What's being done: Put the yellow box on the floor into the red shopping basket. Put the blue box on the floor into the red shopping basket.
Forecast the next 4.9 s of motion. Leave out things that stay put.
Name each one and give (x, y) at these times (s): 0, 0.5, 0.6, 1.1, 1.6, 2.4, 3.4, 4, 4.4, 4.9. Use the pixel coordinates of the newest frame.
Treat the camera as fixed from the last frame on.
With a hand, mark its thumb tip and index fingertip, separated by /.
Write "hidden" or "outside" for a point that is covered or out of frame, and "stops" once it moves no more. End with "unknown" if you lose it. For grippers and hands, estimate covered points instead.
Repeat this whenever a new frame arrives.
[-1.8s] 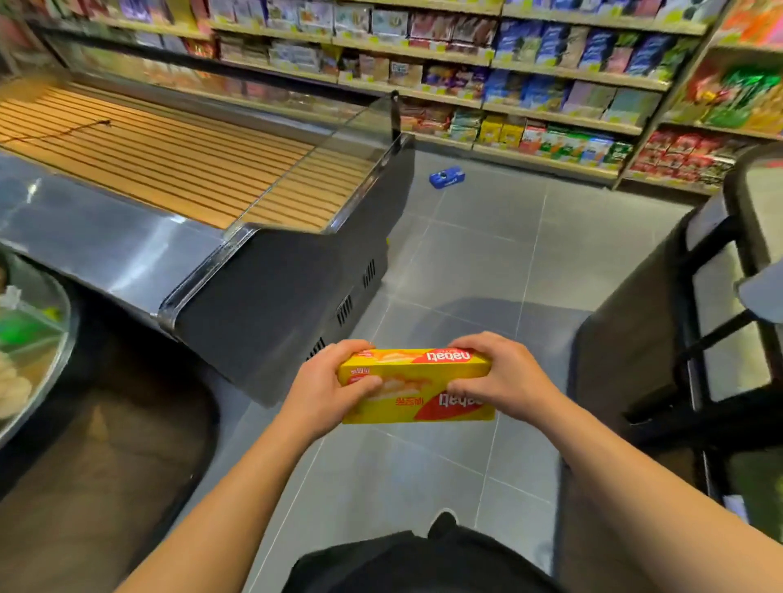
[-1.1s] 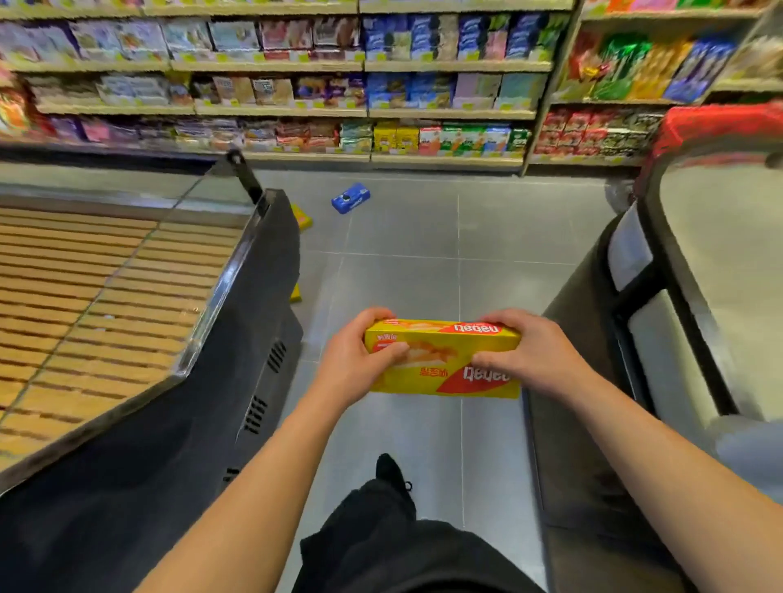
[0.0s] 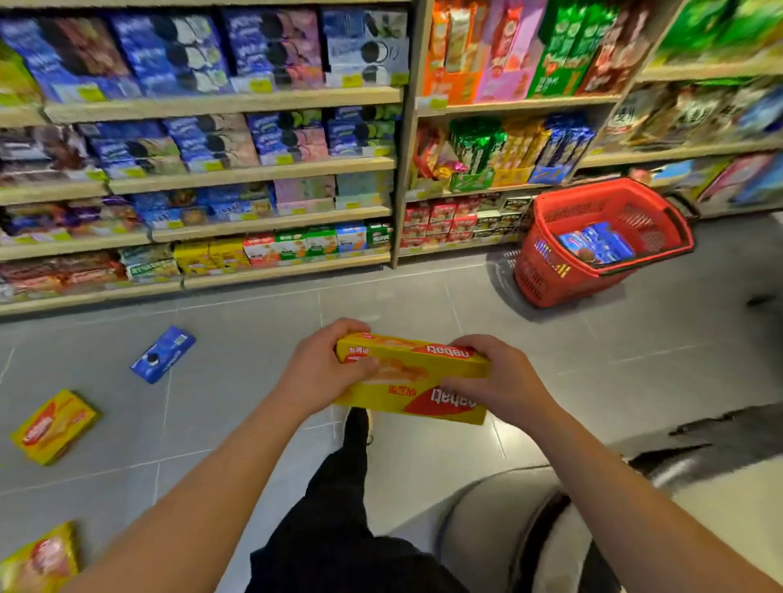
slim yellow Nabati wafer box: (412, 378) (572, 237) (601, 228) (671, 180) (681, 155) (614, 237) (688, 131) hidden hidden hidden
left hand: (377, 362)/(374, 330) (553, 219)/(556, 205) (583, 213)/(584, 201) (651, 172)/(645, 164) (670, 146)/(662, 146) (611, 227)/(599, 227) (673, 121)/(656, 116) (626, 99)/(596, 87) (534, 164)/(501, 157) (422, 214)/(390, 210)
right hand: (438, 382)/(447, 345) (586, 252)/(597, 242) (613, 244)/(624, 238) (684, 188)/(685, 190) (694, 164)/(694, 173) (622, 244)/(627, 247) (695, 121)/(690, 127) (631, 125)/(620, 106) (559, 168)/(534, 149) (459, 209)/(435, 188)

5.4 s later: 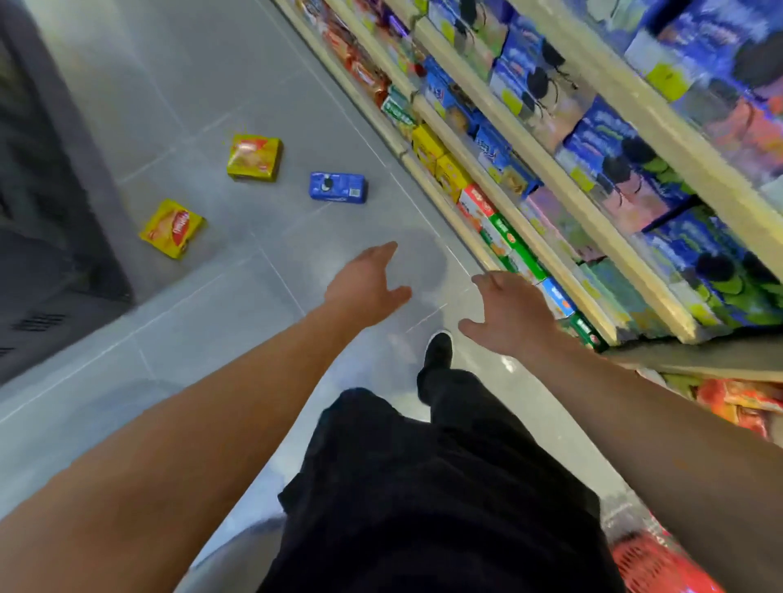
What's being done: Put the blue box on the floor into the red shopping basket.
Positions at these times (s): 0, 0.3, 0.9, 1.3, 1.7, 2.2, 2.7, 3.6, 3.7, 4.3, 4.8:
blue Oreo box: (338, 187) (338, 187) (338, 187) (338, 187) (334, 184) (310, 136) (286, 35) (408, 363) (440, 396) outside outside
left hand: (408, 287)/(391, 238) (350, 194)/(330, 156) (283, 139)/(280, 118) (315, 188)/(311, 169) (328, 188)/(327, 172) (297, 145)/(301, 119) (253, 46)/(288, 4) (384, 356)/(441, 349) (427, 390)/(471, 381) outside outside
right hand: (460, 321)/(477, 277) (400, 214)/(409, 176) (313, 138)/(324, 124) (336, 191)/(341, 170) (349, 199)/(346, 175) (323, 152)/(323, 120) (283, 69)/(313, 9) (385, 433)/(450, 438) (410, 461)/(481, 464) outside outside

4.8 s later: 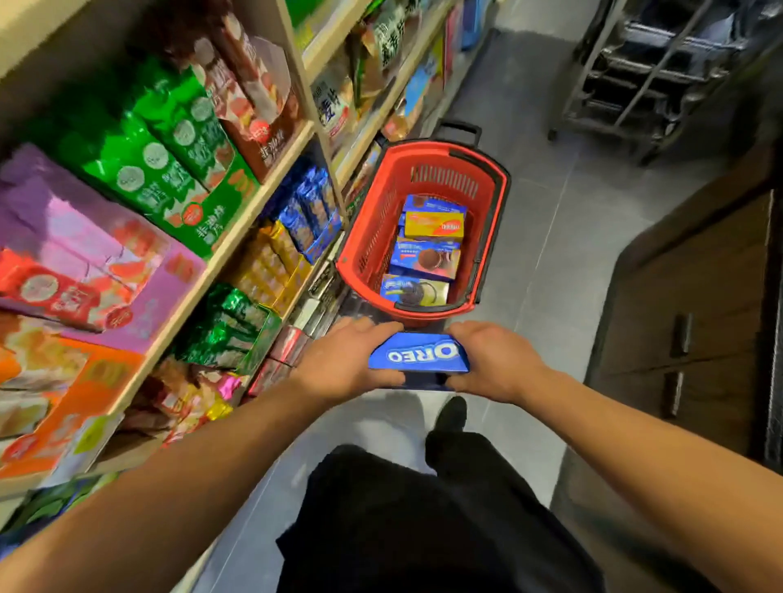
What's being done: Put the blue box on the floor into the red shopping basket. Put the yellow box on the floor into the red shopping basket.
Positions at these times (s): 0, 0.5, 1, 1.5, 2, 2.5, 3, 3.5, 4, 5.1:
blue Oreo box: (418, 358) (430, 232) (436, 209) stops
left hand: (405, 376)/(399, 324) (418, 237)/(409, 218) (430, 208)/(419, 200) (434, 204)/(422, 199) (418, 185)/(405, 183) (406, 160)/(383, 151) (400, 274)/(350, 268) outside outside outside
right hand: (445, 380)/(448, 342) (454, 241)/(454, 220) (454, 215)/(455, 202) (450, 217)/(454, 202) (447, 196)/(446, 173) (437, 174)/(437, 161) (436, 278)/(393, 242) (426, 566)/(351, 574) outside outside

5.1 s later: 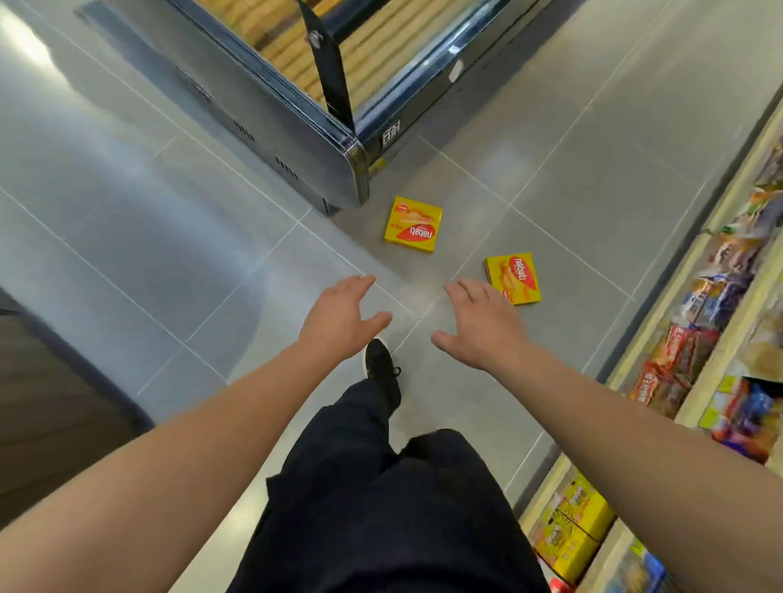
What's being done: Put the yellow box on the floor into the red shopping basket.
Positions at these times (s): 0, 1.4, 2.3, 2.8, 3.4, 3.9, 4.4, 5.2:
square yellow Nabati wafer box: (414, 224) (416, 223) (478, 269) (444, 425) outside outside outside outside
left hand: (387, 311)/(370, 273) (403, 233)/(394, 232) (476, 262)/(474, 239) (425, 446)/(382, 419) outside outside outside outside
right hand: (432, 330)/(448, 282) (421, 238)/(431, 235) (492, 280)/(474, 236) (461, 413)/(452, 394) outside outside outside outside

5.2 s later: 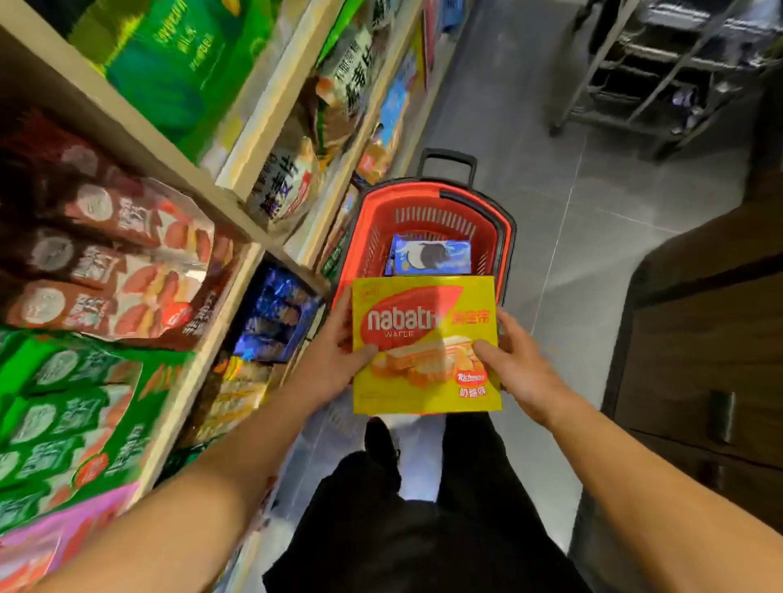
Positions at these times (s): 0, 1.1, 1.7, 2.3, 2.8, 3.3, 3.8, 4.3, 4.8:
square yellow Nabati wafer box: (426, 345) (412, 311) stops
left hand: (379, 343)/(354, 285) (386, 311)/(378, 294) (401, 338)/(382, 314) outside outside outside outside outside outside
right hand: (474, 346)/(473, 310) (426, 311)/(439, 305) (460, 369)/(453, 325) (454, 566)/(406, 500) outside outside outside outside outside

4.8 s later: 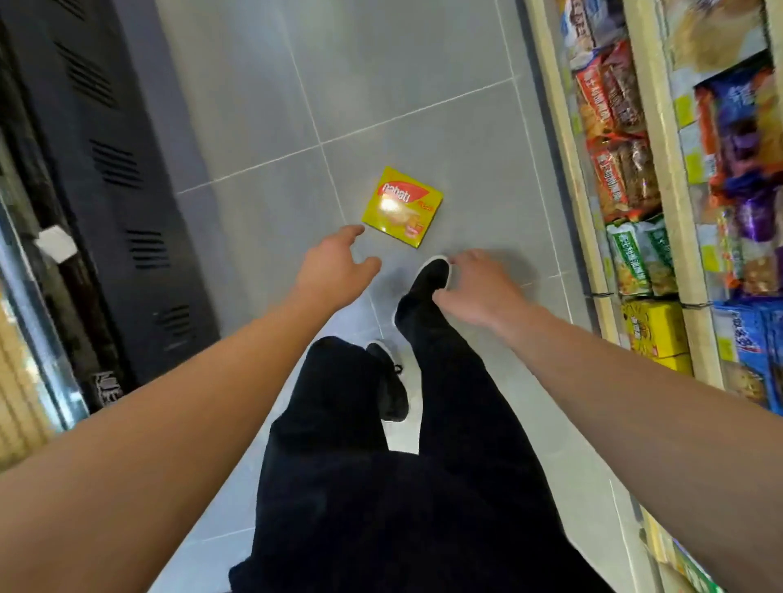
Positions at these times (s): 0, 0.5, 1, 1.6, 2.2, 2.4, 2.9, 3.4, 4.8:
square yellow Nabati wafer box: (403, 207) (403, 207) (405, 204) (441, 185) (628, 331) (739, 571) outside outside outside
left hand: (375, 256)/(360, 223) (384, 202)/(379, 187) (390, 208)/(379, 196) (405, 188)/(401, 163) (545, 269)/(594, 221) (657, 440)/(738, 412) outside outside outside
right hand: (434, 294)/(450, 261) (414, 220)/(426, 218) (414, 217)/(428, 220) (458, 202)/(468, 212) (640, 405)/(669, 416) outside outside outside outside

